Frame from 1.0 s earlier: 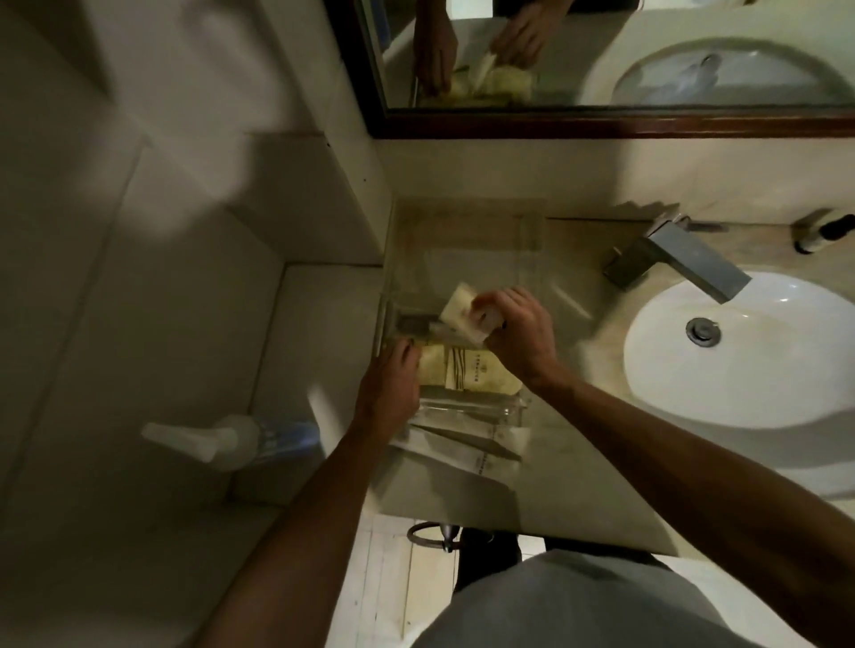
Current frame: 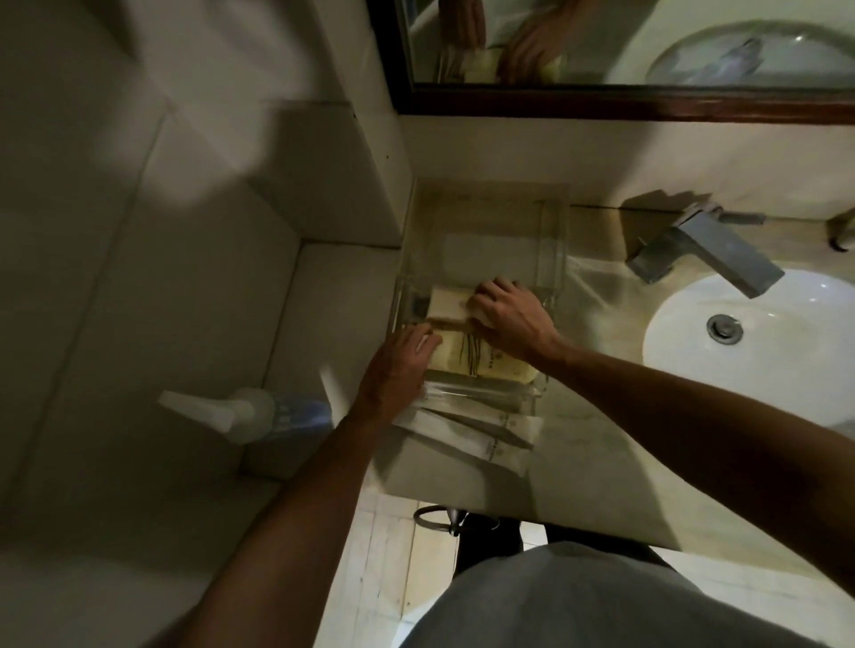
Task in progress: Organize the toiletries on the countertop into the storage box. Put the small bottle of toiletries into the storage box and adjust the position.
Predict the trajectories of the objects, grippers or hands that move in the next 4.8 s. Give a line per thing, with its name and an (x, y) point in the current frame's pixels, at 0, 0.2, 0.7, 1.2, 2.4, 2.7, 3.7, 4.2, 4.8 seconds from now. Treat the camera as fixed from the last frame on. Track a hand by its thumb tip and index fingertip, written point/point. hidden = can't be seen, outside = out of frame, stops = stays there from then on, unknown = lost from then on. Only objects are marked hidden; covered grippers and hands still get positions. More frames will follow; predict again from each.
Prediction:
long white toiletry packet: (478, 415) (469, 409) (464, 403) (457, 307) (452, 335) (450, 335) (467, 338) stops
long white toiletry packet: (458, 437) (465, 441) (469, 448) (449, 354) (454, 363) (454, 365) (490, 364) (490, 364) (474, 364)
small dark bottle with pale label: (846, 235) (846, 235) (846, 235) (846, 235) (846, 235) (846, 235) outside (707, 272) (516, 310)
left hand: (422, 379)/(437, 344) (441, 421)/(451, 397) (457, 459)/(464, 445) (451, 360)/(459, 340) (442, 384)/(450, 360) (442, 385)/(449, 364) (632, 405)/(619, 349) (579, 413)/(566, 362) (468, 365)/(468, 335)
right hand: (472, 324)/(469, 303) (486, 401)/(483, 388) (520, 440)/(509, 411) (520, 333)/(513, 318) (502, 360)/(496, 341) (499, 356)/(495, 344) outside outside/(836, 274) (519, 324)/(517, 308)

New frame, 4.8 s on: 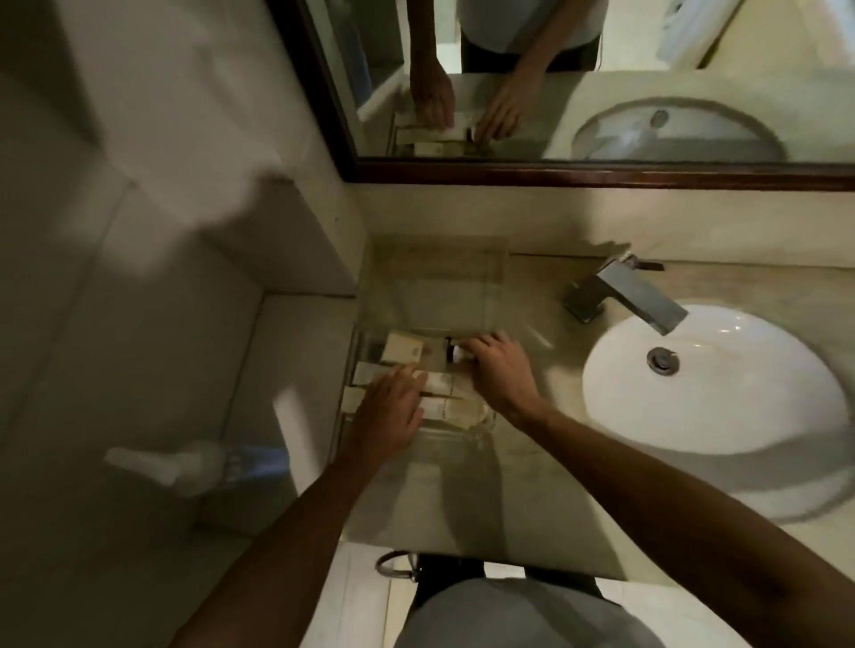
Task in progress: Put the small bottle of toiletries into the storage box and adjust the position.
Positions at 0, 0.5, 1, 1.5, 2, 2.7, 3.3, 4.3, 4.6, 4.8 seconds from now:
long white toiletry packet: (425, 381) (425, 381) (432, 384) (417, 381) (413, 382) (418, 292) stops
long white toiletry packet: (422, 406) (400, 404) (415, 409) (402, 416) (394, 415) (410, 311) stops
clear storage box drawer: (421, 383) (421, 383) (421, 383) (421, 383) (421, 383) (422, 385) (425, 377) (427, 324) (430, 311) (431, 299)
left hand: (419, 407)/(420, 378) (416, 408)/(410, 370) (427, 380)/(412, 341) (391, 428)/(386, 399) (409, 428)/(393, 372) (415, 438)/(379, 368) (399, 432)/(381, 358) (399, 381)/(396, 349) (400, 366)/(400, 341) (401, 351)/(398, 324)
right hand: (465, 366)/(462, 350) (460, 368)/(461, 356) (462, 432)/(460, 411) (455, 421)/(475, 376) (443, 447)/(471, 386) (451, 455)/(497, 383) (454, 435)/(494, 366) (459, 380)/(471, 352) (464, 364)/(475, 339) (464, 349)/(495, 313)

